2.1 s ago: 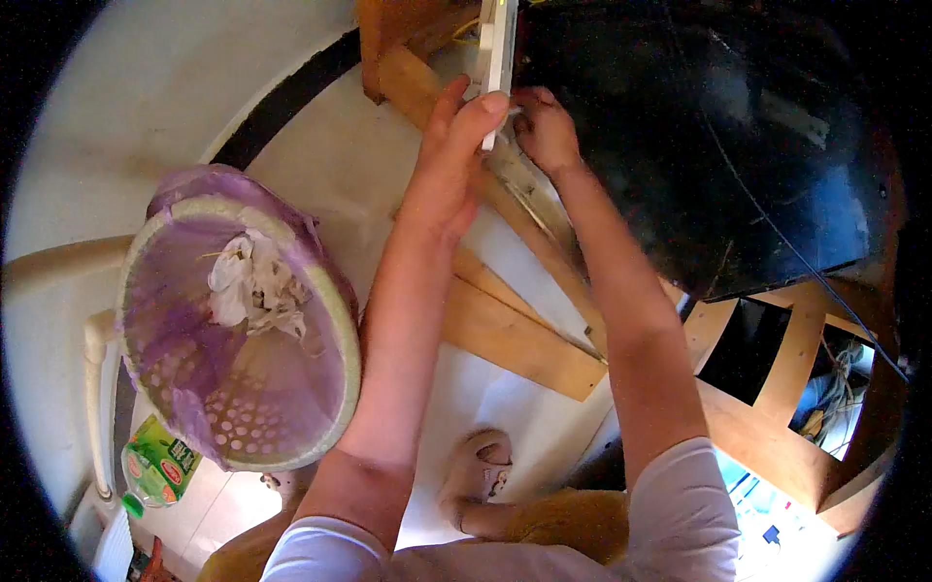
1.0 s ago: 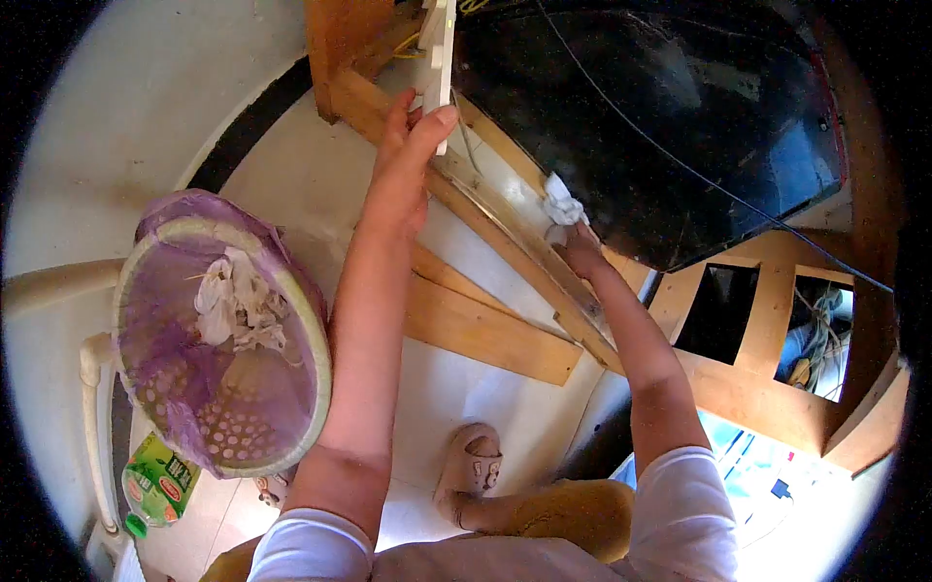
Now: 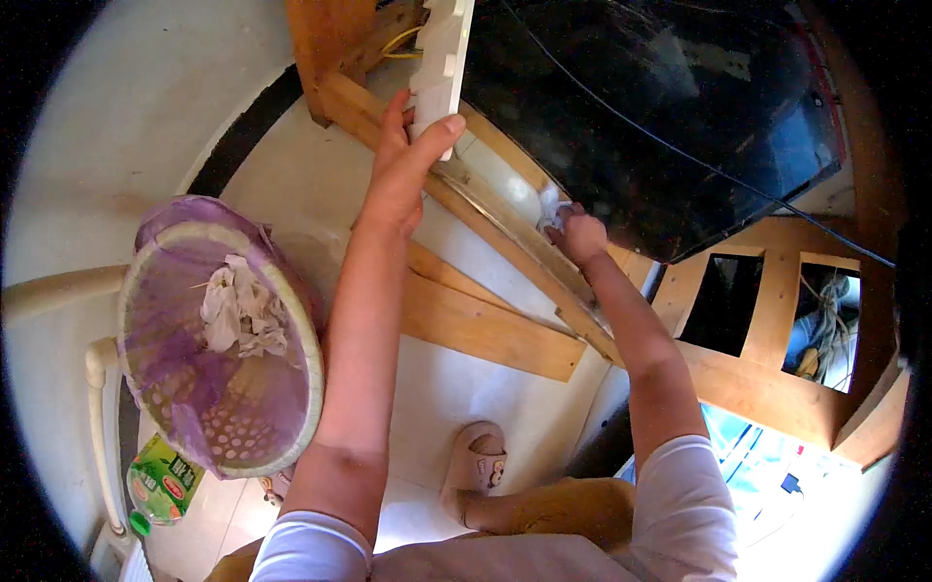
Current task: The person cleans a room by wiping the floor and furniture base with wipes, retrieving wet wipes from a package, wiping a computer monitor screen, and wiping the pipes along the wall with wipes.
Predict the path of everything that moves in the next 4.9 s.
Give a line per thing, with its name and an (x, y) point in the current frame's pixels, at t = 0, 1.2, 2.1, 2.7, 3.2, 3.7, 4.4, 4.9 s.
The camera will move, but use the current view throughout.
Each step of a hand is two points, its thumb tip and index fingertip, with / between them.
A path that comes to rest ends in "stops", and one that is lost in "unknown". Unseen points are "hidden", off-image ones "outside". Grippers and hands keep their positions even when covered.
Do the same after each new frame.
white router: (443, 65) (467, 57) (466, 56) (467, 63) (469, 77) (471, 84) stops
crumpled white wipe: (552, 208) hidden hidden hidden (524, 184) (566, 216) (582, 239) (559, 223)
left hand: (457, 121)/(408, 96) (481, 135)/(414, 96) (486, 152)/(405, 93) (481, 141)/(420, 93) (483, 140)/(425, 91) (493, 141)/(438, 92) (492, 145)/(426, 95) (487, 145)/(422, 98)
right hand: (557, 231)/(563, 218) (454, 130)/(448, 110) (464, 137)/(462, 115) (468, 152)/(459, 132) (545, 226)/(533, 210) (566, 252)/(568, 237) (573, 263)/(584, 257) (558, 229)/(559, 217)

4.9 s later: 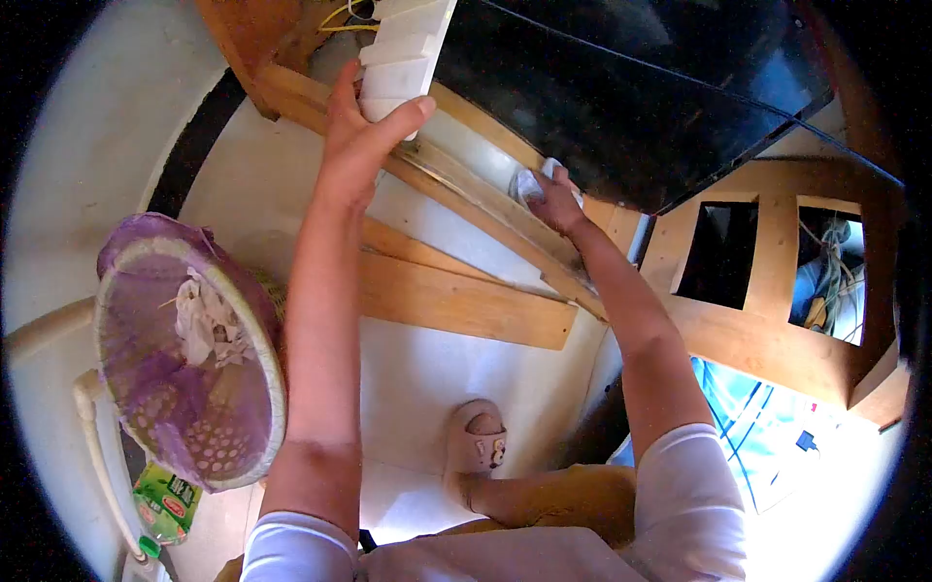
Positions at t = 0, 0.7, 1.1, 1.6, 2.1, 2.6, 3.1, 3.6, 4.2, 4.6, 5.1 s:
white router: (405, 47) (402, 51) (418, 27) (439, 48) (447, 60) (453, 60) (458, 68) (454, 63) (451, 65) (451, 41) (418, 29)
crumpled white wipe: (533, 183) (509, 159) (492, 143) hidden hidden hidden hidden hidden hidden hidden (509, 130)
wide wooden plank: (451, 301) (451, 301) (451, 301) (451, 301) (445, 300) (418, 259) (429, 218) (448, 221) (469, 221) stops
left hand: (423, 104)/(356, 71) (423, 106)/(352, 64) (446, 110)/(358, 63) (470, 147)/(367, 74) (438, 334)/(431, 268) (405, 273)/(418, 223) (402, 223)/(412, 188) (431, 217)/(421, 192) (423, 193)/(401, 173) (530, 106)/(443, 40) (479, 88)/(375, 36)
right hand: (533, 190)/(532, 177) (412, 122)/(402, 111) (503, 139)/(490, 138) (437, 85)/(443, 106) (463, 66)/(472, 76) (472, 60)/(481, 71) (477, 65)/(476, 72) (471, 63)/(474, 66) (472, 72)/(472, 72) (466, 64)/(475, 69) (539, 143)/(556, 143)

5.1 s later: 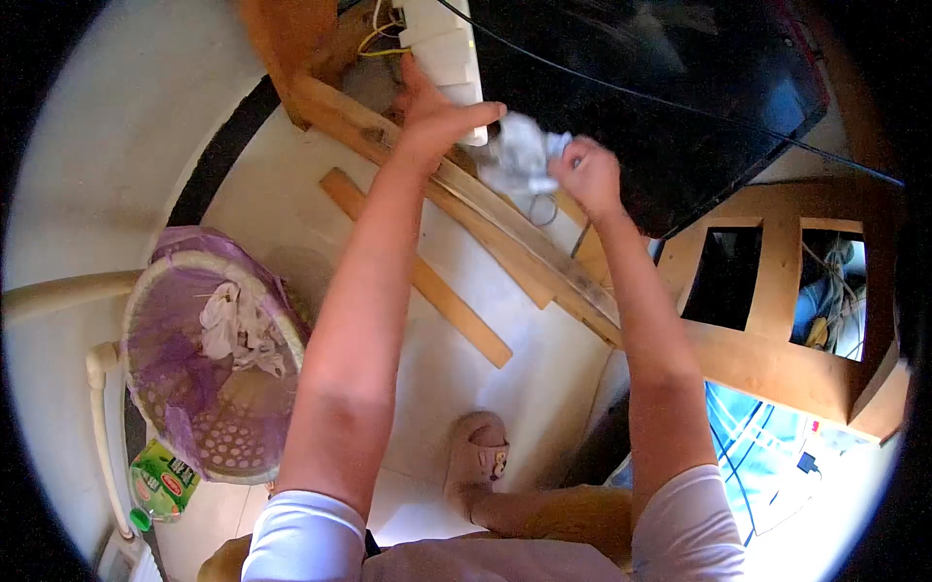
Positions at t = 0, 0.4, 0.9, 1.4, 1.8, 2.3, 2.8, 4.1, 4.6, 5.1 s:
white router: (444, 55) (437, 61) (436, 62) (439, 67) (439, 65) (441, 61) (466, 55) (466, 69) (467, 84) (467, 84)
crumpled white wipe: (524, 153) (533, 214) (509, 199) (519, 174) (526, 214) (532, 217) (535, 211) (538, 206) (564, 249) (531, 340)
wide wooden plank: (484, 236) (484, 236) (485, 237) (483, 175) (496, 167) (506, 169) (517, 171) (520, 179) stops
narrow wooden slat: (422, 274) (422, 274) (422, 274) (422, 274) (422, 274) (422, 274) (422, 274) (422, 274) (411, 272) (417, 306)
left hand: (497, 113)/(405, 59) (489, 109)/(398, 67) (488, 109)/(397, 68) (487, 109)/(399, 65) (491, 108)/(401, 66) (494, 112)/(398, 67) (501, 121)/(401, 62) (487, 134)/(439, 83) (425, 269)/(405, 237) (419, 287)/(400, 265)
right hand: (551, 166)/(567, 167) (542, 223)/(538, 204) (523, 223)/(516, 204) (533, 187)/(538, 167) (528, 209)/(525, 192) (529, 208)/(526, 185) (544, 215)/(530, 181) (538, 212)/(541, 199) (579, 270)/(576, 252) (535, 363)/(538, 352)

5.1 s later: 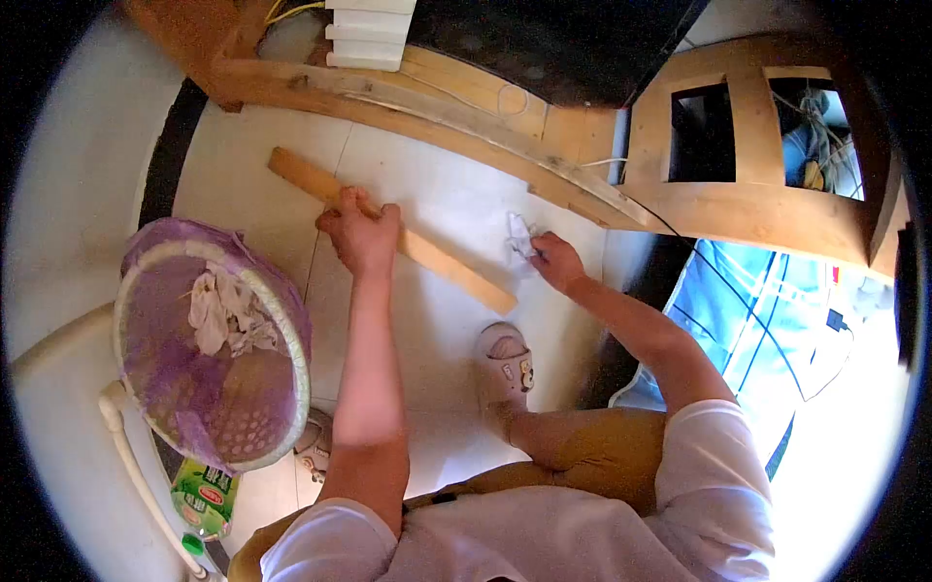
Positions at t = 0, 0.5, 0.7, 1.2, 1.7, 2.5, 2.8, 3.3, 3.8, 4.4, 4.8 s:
crumpled white wipe: (521, 239) (436, 185) (440, 158) (480, 197) (575, 307) (632, 309) (616, 279) (548, 301) (549, 309) (497, 246) (504, 239)
narrow wooden slat: (393, 233) (390, 240) (381, 244) (414, 188) (397, 147) hidden hidden hidden hidden hidden hidden
small black round cap: hidden hidden hidden hidden hidden (623, 295) (623, 295) (623, 295) (571, 276) (761, 245) hidden
left hand: (388, 212)/(363, 197) (382, 216)/(354, 199) (373, 219)/(345, 201) (402, 158)/(377, 141) (412, 174)/(385, 149) (432, 211)/(427, 186) (431, 231)/(436, 206) (458, 245)/(470, 226) (519, 309)/(530, 299) (487, 285)/(491, 262) (487, 265)/(492, 252)
right hand: (532, 261)/(532, 249) (454, 210)/(449, 179) (429, 184)/(433, 160) (487, 216)/(482, 200) (577, 318)/(571, 306) (623, 308)/(632, 300) (608, 291)/(615, 285) (570, 312)/(572, 299) (572, 275)/(579, 272) (785, 322)/(773, 317) unknown

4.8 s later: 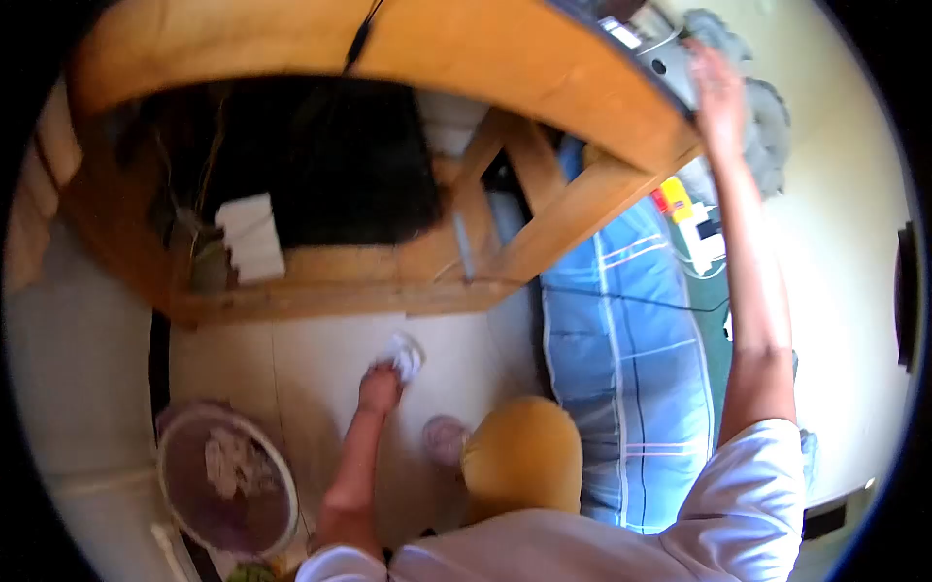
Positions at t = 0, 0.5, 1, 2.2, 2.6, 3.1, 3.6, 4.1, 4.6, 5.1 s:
crumpled white wipe: (400, 358) (450, 360) (420, 348) (442, 355) (523, 317) hidden hidden hidden (509, 320) (488, 320)
left hand: (397, 381)/(398, 371) (451, 366)/(453, 371) (421, 386)/(416, 372) (359, 364)/(357, 350) (346, 384)/(343, 372) (346, 398)/(347, 382) (358, 382)/(360, 371) (361, 393)/(361, 378) (366, 390)/(369, 375) (368, 389)/(368, 374)
right hand: (699, 62)/(694, 47) (445, 381)/(440, 354) (429, 358)/(422, 348) (447, 367)/(440, 343) (527, 309)/(529, 306) (500, 254)/(495, 251) (501, 251)/(497, 248) (499, 278)/(497, 273) (502, 320)/(497, 314) (495, 330)/(487, 315)

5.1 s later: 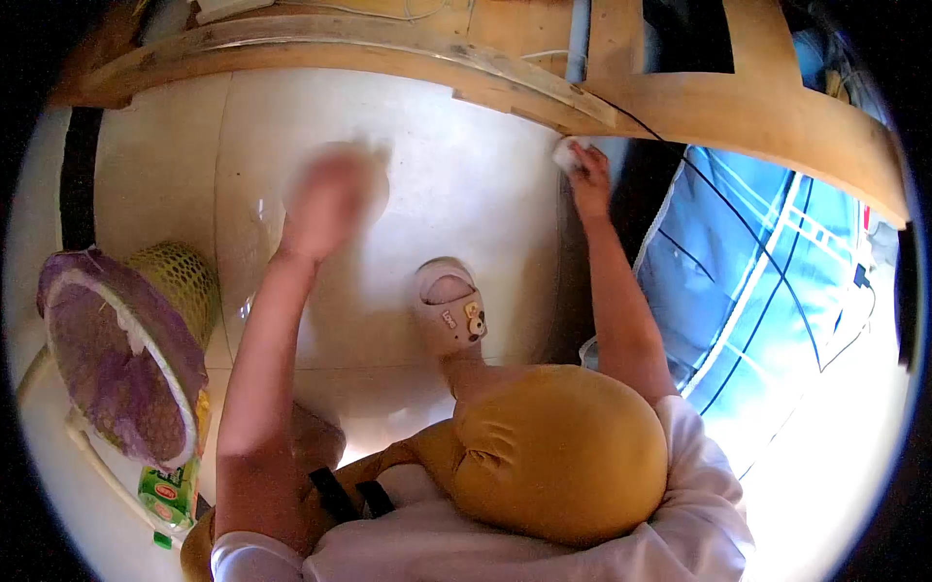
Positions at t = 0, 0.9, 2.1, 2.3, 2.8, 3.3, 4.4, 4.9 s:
crumpled white wipe: (569, 153) (457, 132) (303, 90) (213, 114) (148, 113) (141, 170) (79, 198) (85, 88)
wastebasket with purple liner: (127, 356) (127, 356) (127, 356) (127, 356) (152, 355) (191, 360) (401, 160) (418, 168)
left hand: (353, 198)/(360, 174) (365, 258)/(378, 236) unknown
right hand: (573, 170)/(573, 146) (438, 165)/(444, 130) (270, 163)/(277, 124) (217, 168)/(214, 132) (150, 157)/(146, 125) (155, 171)/(144, 170) (437, 48)/(427, 43) (444, 11)/outside

